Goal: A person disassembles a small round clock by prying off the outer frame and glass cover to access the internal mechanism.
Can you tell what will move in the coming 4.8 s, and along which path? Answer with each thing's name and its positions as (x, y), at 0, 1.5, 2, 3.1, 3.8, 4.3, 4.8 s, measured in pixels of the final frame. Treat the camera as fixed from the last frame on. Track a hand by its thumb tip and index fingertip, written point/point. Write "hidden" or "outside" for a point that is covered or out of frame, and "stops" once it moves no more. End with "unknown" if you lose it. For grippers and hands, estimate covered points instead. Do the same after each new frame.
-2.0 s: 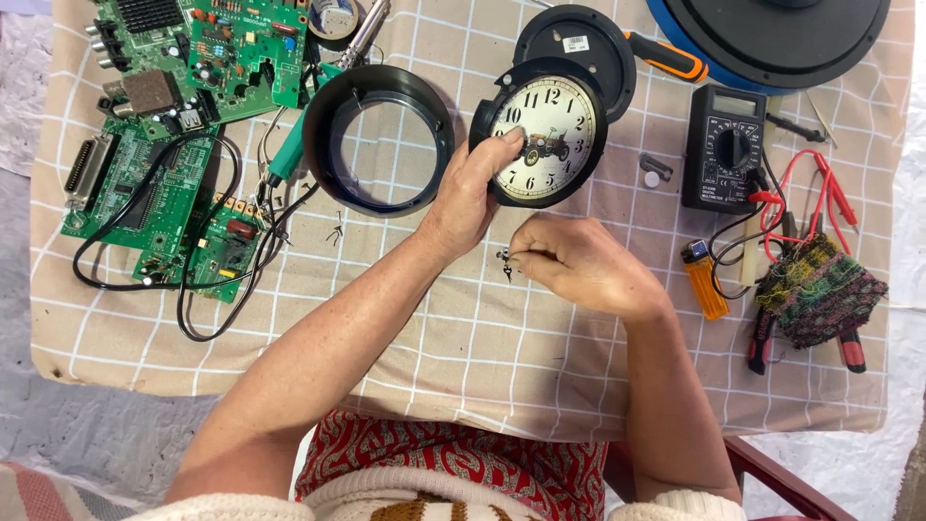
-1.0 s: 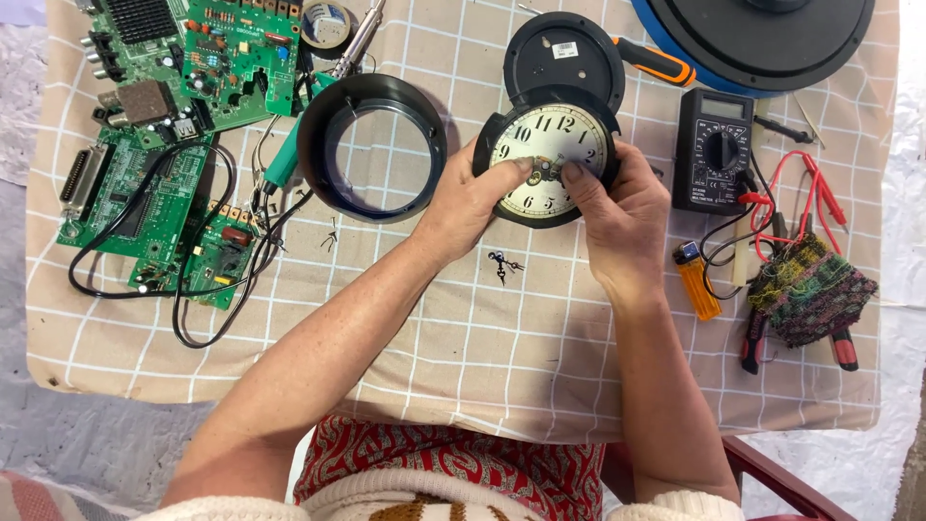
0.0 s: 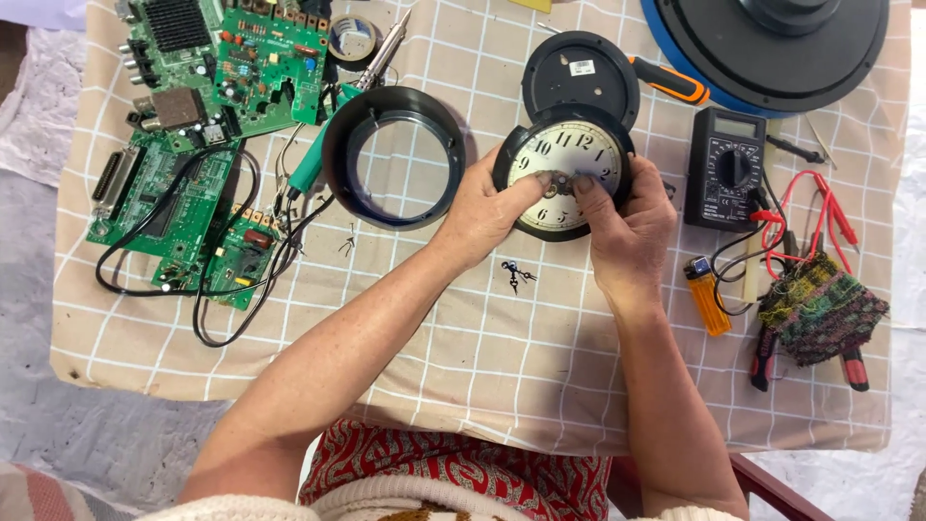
left hand: (554, 178)/(549, 160) (541, 179)/(543, 156) (536, 184)/(543, 154) (533, 187)/(539, 158) (535, 179)/(540, 158) stops
right hand: (576, 178)/(601, 160) (541, 280)/(540, 277) (457, 372)/(478, 363) (503, 302)/(502, 305) (545, 274)/(550, 267) (545, 282)/(546, 282) (536, 285)/(536, 285)

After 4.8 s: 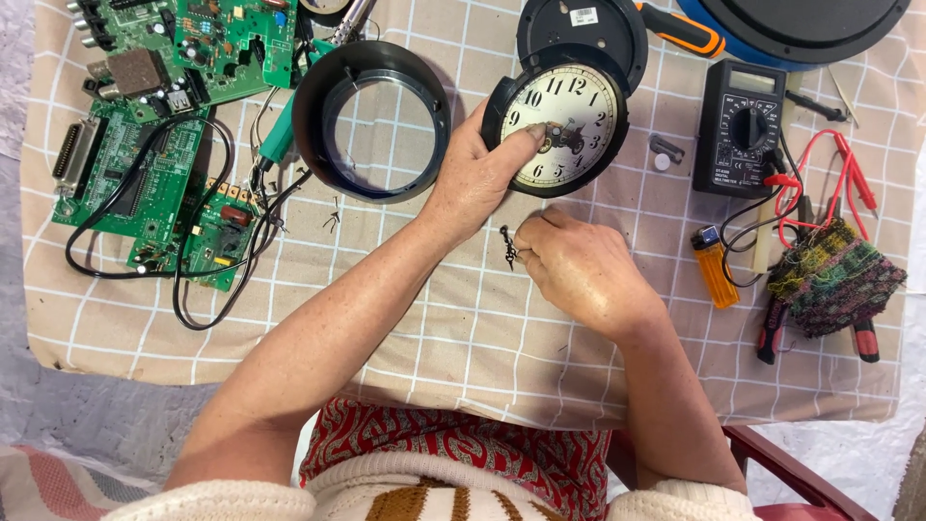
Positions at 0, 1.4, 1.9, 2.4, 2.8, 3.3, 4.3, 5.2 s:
thin small clock hand: hidden hidden hidden hidden hidden hidden (595, 158) (577, 135)
left hand: (535, 141)/(540, 112) (543, 134)/(541, 110) (542, 132)/(542, 111) (542, 132)/(542, 108) (542, 135)/(542, 110) (541, 134)/(540, 110) (539, 127)/(535, 109) (560, 135)/(547, 112)
right hand: (533, 257)/(533, 256) (528, 253)/(530, 243) (527, 250)/(532, 251) (528, 255)/(533, 253) (527, 249)/(531, 240) (517, 246)/(506, 238) (605, 174)/(604, 163) (597, 148)/(597, 143)

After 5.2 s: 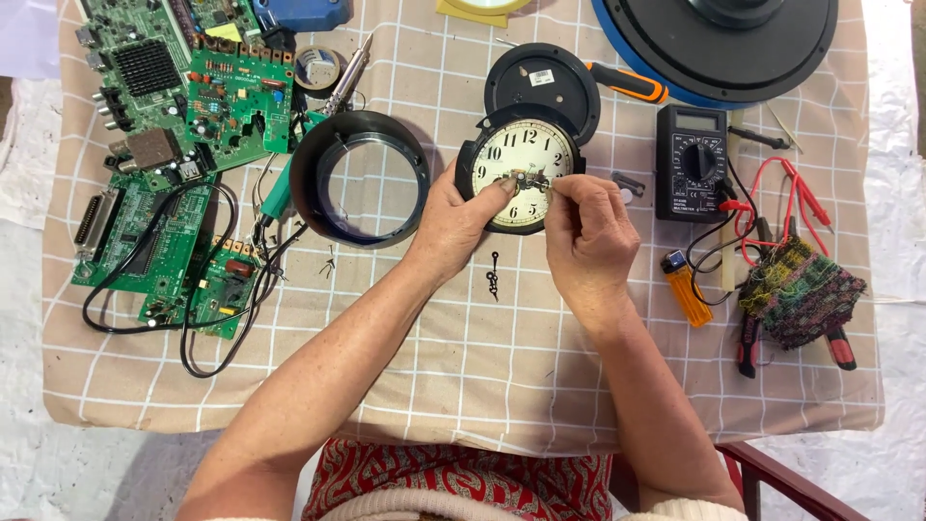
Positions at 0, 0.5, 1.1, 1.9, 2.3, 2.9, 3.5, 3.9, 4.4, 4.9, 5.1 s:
round clock dial with black rim: (521, 172) (526, 174) (527, 174) (527, 175) (526, 177) (528, 180) (532, 185) (531, 190) (532, 194) stops
left hand: (521, 183)/(509, 165) (523, 185)/(511, 164) (523, 190)/(512, 165) (526, 181)/(513, 163) (525, 191)/(510, 167) (520, 193)/(509, 165) (527, 198)/(514, 169) (526, 200)/(514, 175) (523, 204)/(515, 178) stops
right hand: (557, 192)/(555, 188) (554, 188)/(551, 180) (556, 187)/(550, 181) (541, 193)/(533, 191) (540, 192)/(533, 188) (543, 198)/(532, 196) (536, 196)/(584, 140) (531, 202)/(570, 158) (529, 206)/(566, 169) stops

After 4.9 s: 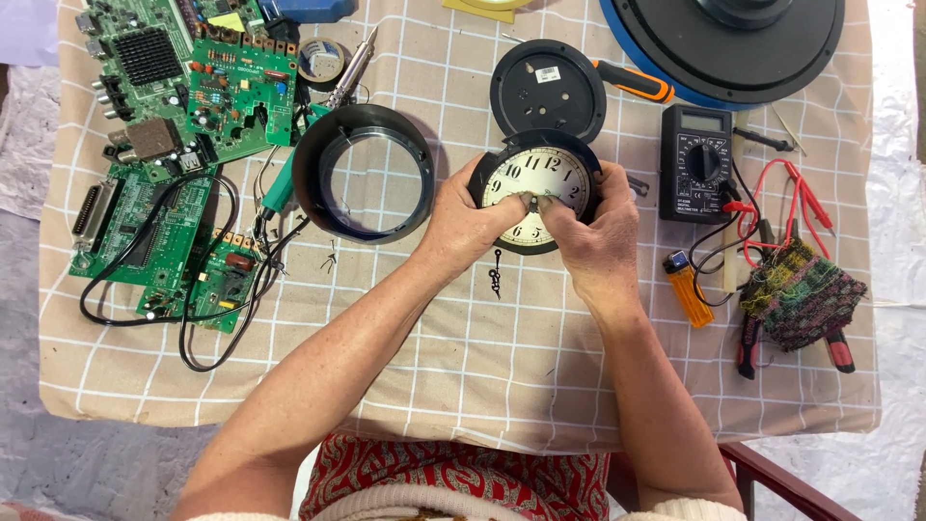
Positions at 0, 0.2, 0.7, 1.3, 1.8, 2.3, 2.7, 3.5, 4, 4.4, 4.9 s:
round clock dial with black rim: (537, 194) (535, 194) (536, 196) (536, 196) (536, 197) (536, 197) (536, 200) (536, 200) (521, 176) stops
left hand: (528, 203)/(521, 177) (529, 205)/(522, 177) (529, 206)/(519, 177) (528, 205)/(518, 179) (528, 207)/(518, 177) (526, 208)/(517, 180) (527, 208)/(520, 174) (526, 210)/(518, 180) (517, 181)/(504, 157) (508, 186)/(507, 162) (509, 187)/(507, 163)
right hand: (535, 200)/(569, 169) (535, 200)/(569, 170) (536, 200)/(568, 172) (536, 203)/(567, 170) (536, 204)/(566, 173) (533, 210)/(566, 173) (533, 206)/(564, 173) (533, 212)/(564, 177) (609, 194)/(618, 177) (507, 300)/(513, 282) (520, 294)/(517, 284)

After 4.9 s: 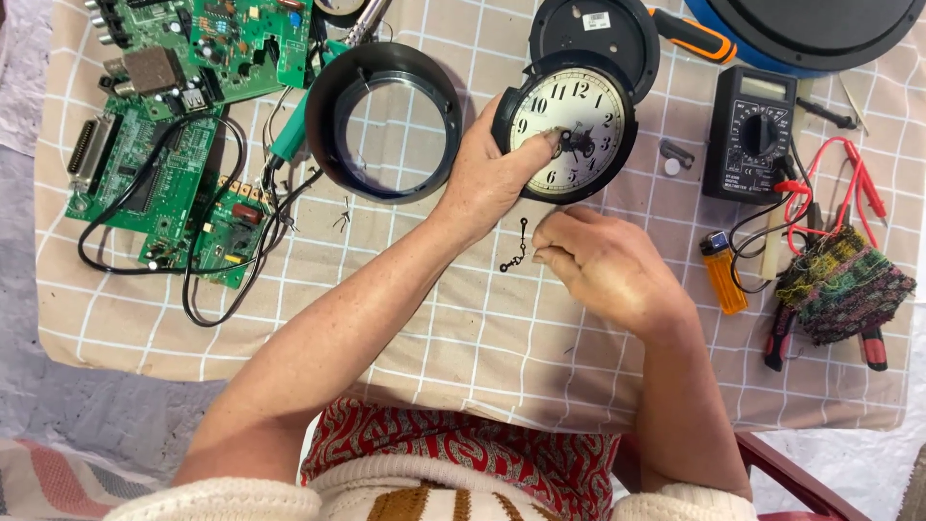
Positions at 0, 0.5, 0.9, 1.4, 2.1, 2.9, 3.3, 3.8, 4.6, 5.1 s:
right hand: (547, 263)/(545, 253) (501, 275)/(499, 273) (506, 274)/(503, 269) (508, 272)/(507, 268) (532, 263)/(539, 256) (514, 264)/(509, 258) (513, 269)/(512, 263) (537, 259)/(533, 255) (499, 272)/(500, 275) (506, 272)/(509, 258)

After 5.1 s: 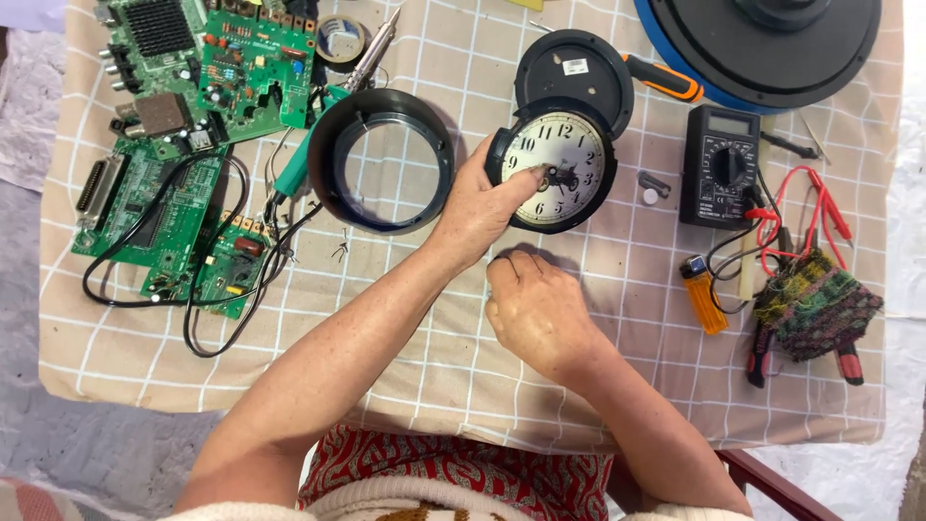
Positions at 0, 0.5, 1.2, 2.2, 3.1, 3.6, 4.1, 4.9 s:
short ornate black hour hand: hidden (491, 292) (563, 172) (563, 160) (557, 163) (558, 164) (555, 166) (551, 168)
right hand: (496, 293)/(499, 279) (498, 290)/(503, 293) (580, 209)/(568, 190) (584, 156)/(564, 151) (574, 157)/(579, 149) (563, 171)/(577, 78) (560, 175)/(569, 97) (561, 177)/(567, 104)

